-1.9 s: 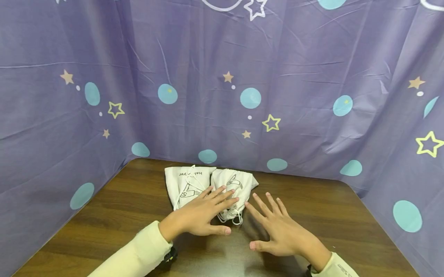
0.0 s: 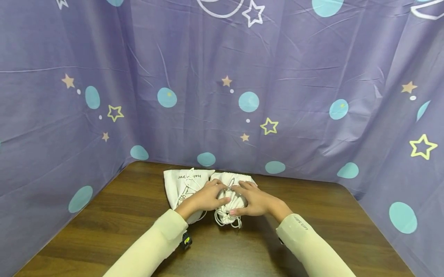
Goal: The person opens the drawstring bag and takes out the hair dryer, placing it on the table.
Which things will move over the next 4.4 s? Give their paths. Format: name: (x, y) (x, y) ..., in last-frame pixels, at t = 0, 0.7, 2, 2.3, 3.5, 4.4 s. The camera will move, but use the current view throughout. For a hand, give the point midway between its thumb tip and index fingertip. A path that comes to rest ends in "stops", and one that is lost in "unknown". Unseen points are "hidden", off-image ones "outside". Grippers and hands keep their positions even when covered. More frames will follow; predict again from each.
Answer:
white drawstring bag with hair dryer print: (230, 195) (238, 203) (247, 210) stops
left hand: (224, 194) (231, 201) (237, 229) (237, 232) (231, 235) (236, 223)
right hand: (226, 200) (235, 207) (245, 223) (248, 232) (244, 234) (245, 227)

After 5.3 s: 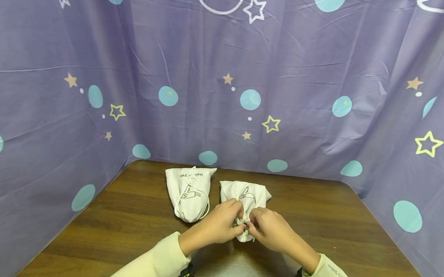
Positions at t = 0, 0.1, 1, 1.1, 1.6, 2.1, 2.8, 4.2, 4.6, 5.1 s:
left hand: (236, 222) (234, 223) (230, 231) (230, 233) (227, 229) (222, 228) (226, 229) (229, 228) (227, 224) (223, 223)
right hand: (245, 225) (246, 226) (246, 231) (244, 236) (247, 236) (253, 232) (251, 238) (254, 228) (257, 230) (261, 227)

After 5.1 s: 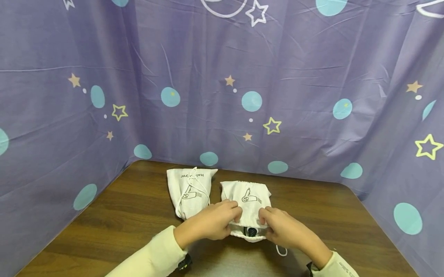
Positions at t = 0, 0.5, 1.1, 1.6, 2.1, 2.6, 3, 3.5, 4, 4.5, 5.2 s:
white hair dryer with black cord: (251, 231) (251, 231) (251, 231) (251, 231) (251, 231) (251, 231) (251, 231) (253, 229) (263, 229) (265, 227) (275, 220)
left hand: (224, 223) (225, 224) (219, 223) (222, 226) (226, 226) (228, 222) (228, 221) (228, 221) (230, 216) (213, 199) (212, 205)
right hand: (262, 227) (263, 228) (273, 227) (275, 226) (264, 228) (248, 240) (246, 233) (240, 227) (253, 232) (258, 230) (270, 216)

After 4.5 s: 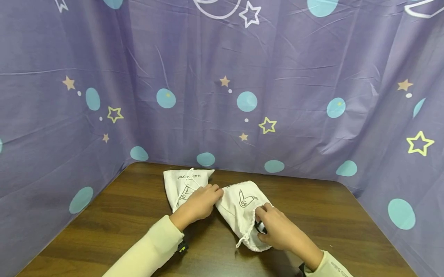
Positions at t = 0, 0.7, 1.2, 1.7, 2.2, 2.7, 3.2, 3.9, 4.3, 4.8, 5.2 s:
white hair dryer with black cord: (261, 225) (270, 218) (276, 214) (277, 213) (279, 212) (278, 211) (279, 211) (278, 210) stops
left hand: (210, 200) (209, 206) (204, 208) (212, 214) (211, 214) (206, 211) (215, 218) (220, 223) (217, 218) (215, 218) (229, 203)
right hand: (254, 229) (267, 215) (271, 216) (270, 214) (273, 213) (277, 215) (277, 214) (277, 213) (276, 211) stops

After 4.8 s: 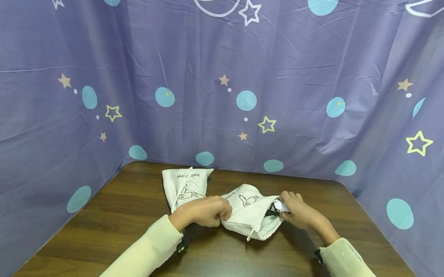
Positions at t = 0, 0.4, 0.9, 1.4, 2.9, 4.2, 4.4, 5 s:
left hand: (215, 218) (228, 203) (236, 192) (238, 185) (246, 189) (240, 190) (239, 191) (230, 191)
right hand: (276, 208) (275, 207) (275, 207) (274, 208) (281, 207) (280, 208) (279, 208) (288, 205)

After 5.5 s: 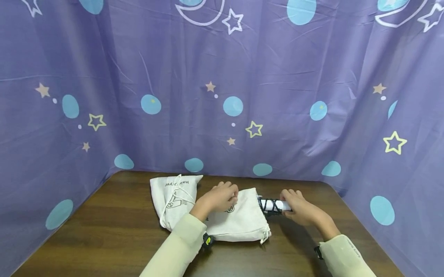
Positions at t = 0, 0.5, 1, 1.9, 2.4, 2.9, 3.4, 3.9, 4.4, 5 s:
left hand: (232, 199) (248, 223) (242, 232) (224, 238) (237, 230) (242, 203) (241, 197) (240, 198) (238, 198) (233, 198)

